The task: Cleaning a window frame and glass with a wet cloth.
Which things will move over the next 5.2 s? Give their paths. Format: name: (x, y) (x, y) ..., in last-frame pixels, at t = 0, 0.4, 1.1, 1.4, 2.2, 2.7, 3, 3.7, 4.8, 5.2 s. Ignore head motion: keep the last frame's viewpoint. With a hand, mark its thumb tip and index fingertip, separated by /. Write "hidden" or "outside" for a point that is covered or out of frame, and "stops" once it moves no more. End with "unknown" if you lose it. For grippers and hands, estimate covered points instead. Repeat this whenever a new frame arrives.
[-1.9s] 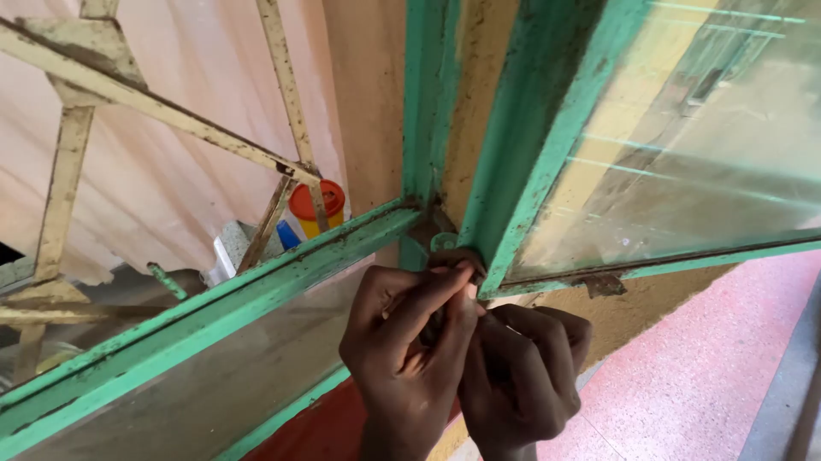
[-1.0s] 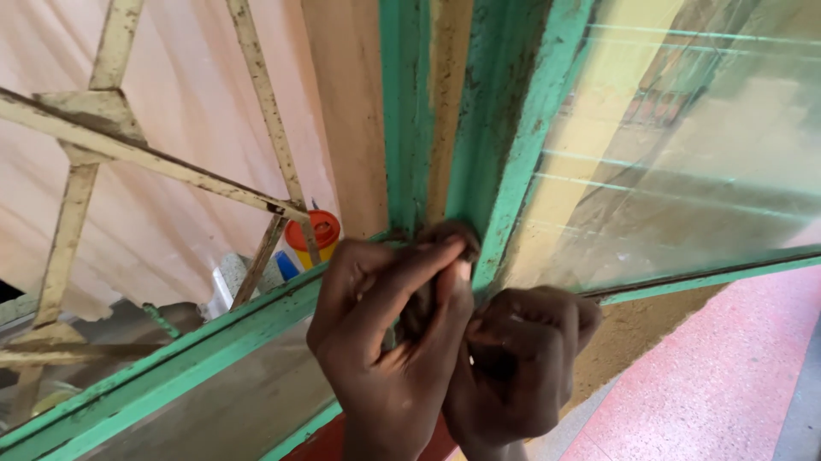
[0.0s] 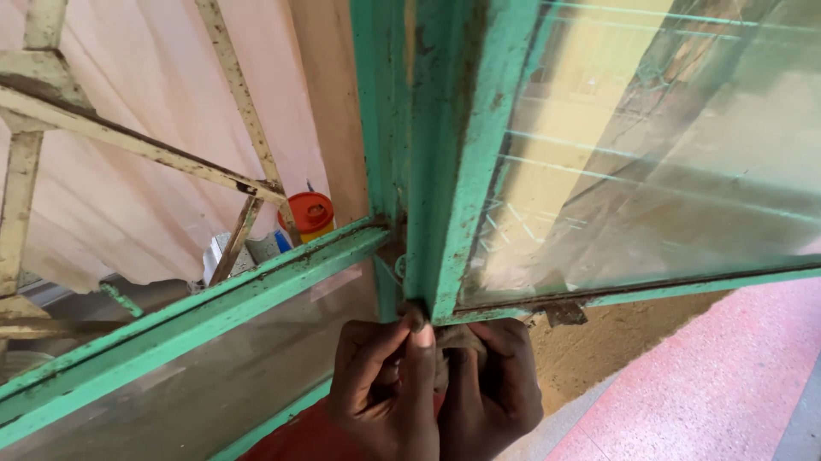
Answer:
brown cleaning cloth: (449, 346) (444, 356) (609, 356) (534, 355) (589, 338) (482, 342) (481, 339) (431, 336) (453, 337) (548, 326)
left hand: (427, 334)/(413, 323) (403, 339)/(404, 322) (561, 350)/(548, 333) (501, 347)/(487, 319) (548, 331)/(536, 309) (442, 333)/(439, 316) (443, 332)/(439, 321) (456, 370)/(391, 315) (419, 352)/(396, 332) (529, 340)/(492, 315)
right hand: (460, 339)/(471, 320) (466, 339)/(480, 328) (628, 345)/(631, 332) (522, 341)/(574, 310) (608, 329)/(595, 317) (503, 333)/(504, 325) (503, 319)/(485, 297) (449, 317)/(441, 317) (465, 335)/(468, 330) (563, 325)/(557, 310)

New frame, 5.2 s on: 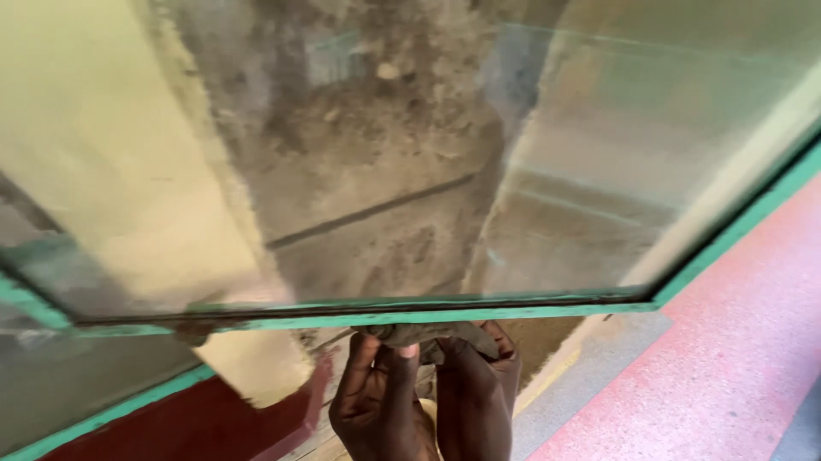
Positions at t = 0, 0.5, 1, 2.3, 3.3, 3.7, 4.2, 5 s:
brown cleaning cloth: (434, 337) (607, 328) (708, 332) (703, 316) (497, 345) (422, 348) (387, 361) (559, 356)
left hand: (411, 349)/(383, 322) (585, 340)/(556, 312) (678, 340)/(657, 303) (651, 321)/(675, 303) (452, 345)/(493, 322) (377, 353)/(415, 321) (359, 361)/(386, 319) (523, 365)/(549, 316)
right hand: (448, 336)/(445, 322) (618, 328)/(605, 316) (718, 341)/(717, 323) (696, 300)/(730, 302) (485, 332)/(507, 335) (402, 341)/(426, 340) (365, 358)/(395, 351) (564, 332)/(573, 360)

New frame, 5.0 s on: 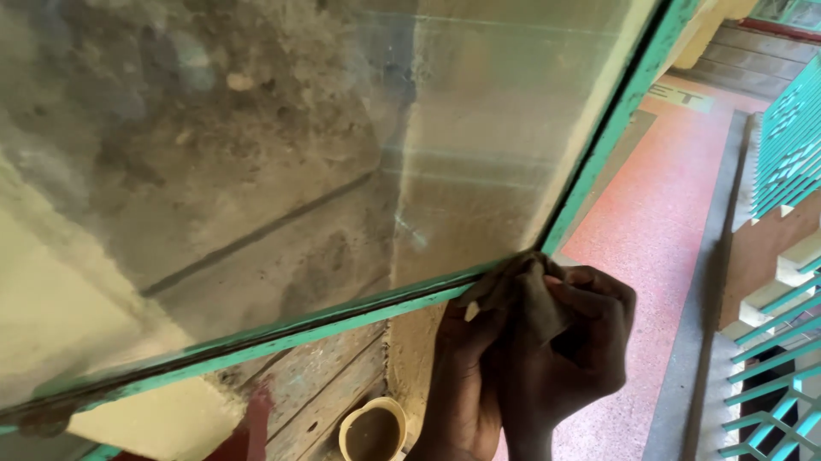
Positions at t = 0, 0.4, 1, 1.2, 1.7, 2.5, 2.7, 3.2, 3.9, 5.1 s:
brown cleaning cloth: (529, 295) (575, 297) (523, 317) (478, 330) (347, 351) (402, 382) (442, 389) (494, 402) (453, 393) (446, 399)
left hand: (501, 307)/(513, 265) (545, 314)/(546, 260) (487, 329)/(491, 288) (449, 336)/(461, 295) (315, 358)/(332, 311) (376, 444)/(357, 417) (410, 460)/(404, 432) (457, 418)/(461, 402) (426, 391)/(423, 359) (431, 367)/(434, 362)
right hand: (530, 273)/(541, 295) (561, 282)/(595, 296) (518, 300)/(538, 310) (471, 310)/(486, 325) (343, 350)/(358, 339) (420, 369)/(420, 360) (465, 376)/(455, 362) (576, 351)/(553, 323) (492, 391)/(505, 340) (474, 404)/(492, 348)

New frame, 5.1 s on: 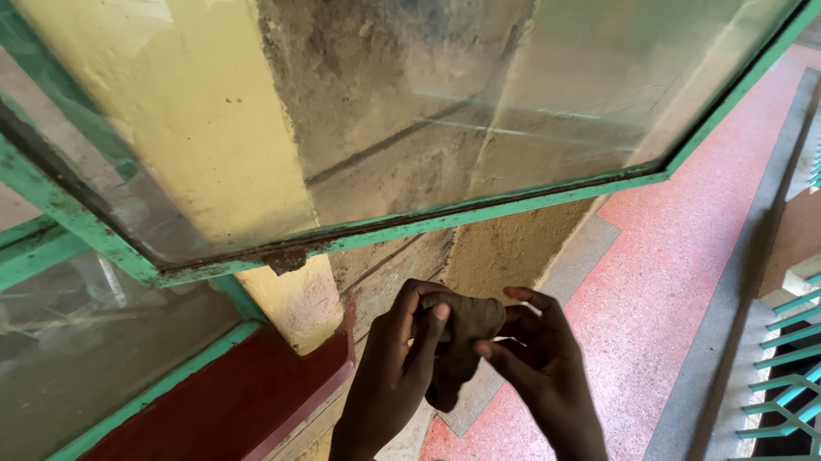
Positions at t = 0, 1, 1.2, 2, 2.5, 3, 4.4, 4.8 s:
brown cleaning cloth: (459, 339) (456, 332) (449, 331) (440, 331) (446, 334) (456, 323) (467, 311) (468, 317)
left hand: (445, 307)/(447, 304) (435, 292)/(436, 309) (428, 288)/(427, 309) (416, 285)/(417, 305) (426, 272)/(424, 292) (449, 277)/(455, 263) (467, 307)/(462, 286) (464, 306)/(469, 299)
right hand: (486, 345)/(504, 293) (476, 335)/(473, 338) (471, 337)/(469, 337) (457, 341)/(461, 331) (434, 367)/(430, 354) (446, 344)/(433, 358) (483, 319)/(468, 301) (480, 321)/(488, 284)

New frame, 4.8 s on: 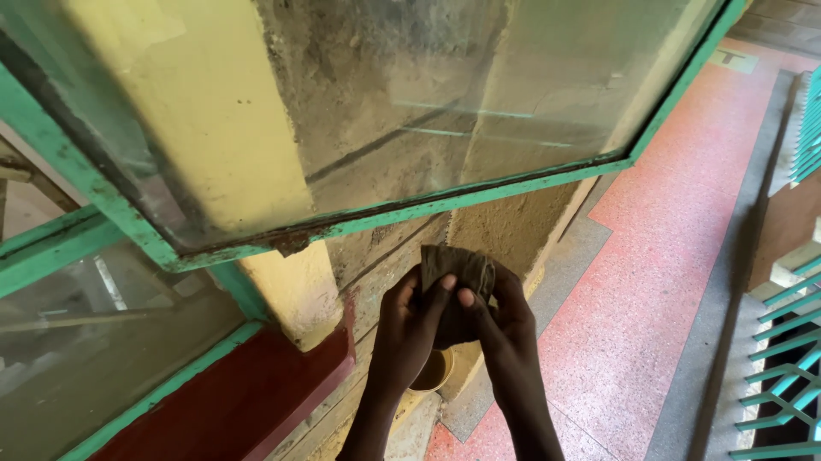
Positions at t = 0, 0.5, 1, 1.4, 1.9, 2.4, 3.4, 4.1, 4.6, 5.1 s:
brown cleaning cloth: (455, 292) (483, 291) (533, 262) (628, 232) (650, 254) (635, 402) hidden hidden outside outside
green-framed glass window sash: (378, 109) (378, 109) (456, 105) (483, 113) (498, 115) (498, 175) outside outside outside outside
left hand: (451, 282)/(456, 276) (474, 277)/(479, 268) (529, 251)/(510, 289) (623, 245)/(612, 210) (637, 260)/(625, 210) (609, 408)/(609, 354) unknown
right hand: (465, 293)/(473, 260) (588, 219)/(536, 193) (604, 168)/(576, 161) (615, 165)/(590, 192) (633, 188)/(578, 170) (604, 313)/(581, 274) outside outside outside outside

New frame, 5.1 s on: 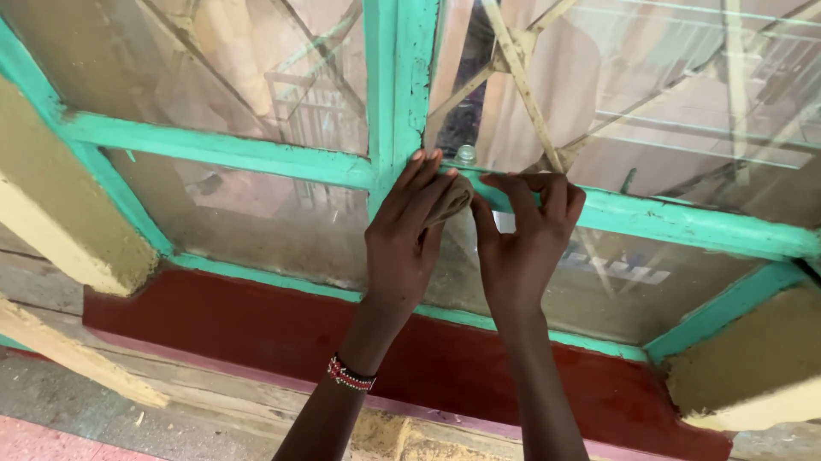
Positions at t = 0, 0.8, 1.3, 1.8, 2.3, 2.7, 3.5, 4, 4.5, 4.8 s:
brown cleaning cloth: (450, 199) (442, 198) (445, 197) (444, 198) (442, 309) (529, 396) outside outside outside outside
green-framed glass window sash: (622, 109) (616, 111) (624, 111) (648, 108) (613, 96) (613, 96) (613, 96) hidden hidden hidden
left hand: (436, 209)/(449, 168) (427, 210)/(440, 168) (433, 206)/(444, 166) (422, 216)/(445, 173) (427, 323)/(435, 287) (533, 393)/(543, 374) outside outside outside outside
right hand: (475, 201)/(488, 180) (468, 200)/(479, 179) (472, 196)/(482, 176) (471, 196)/(482, 176) (457, 316)/(451, 276) (523, 448)/(551, 402) outside outside outside outside

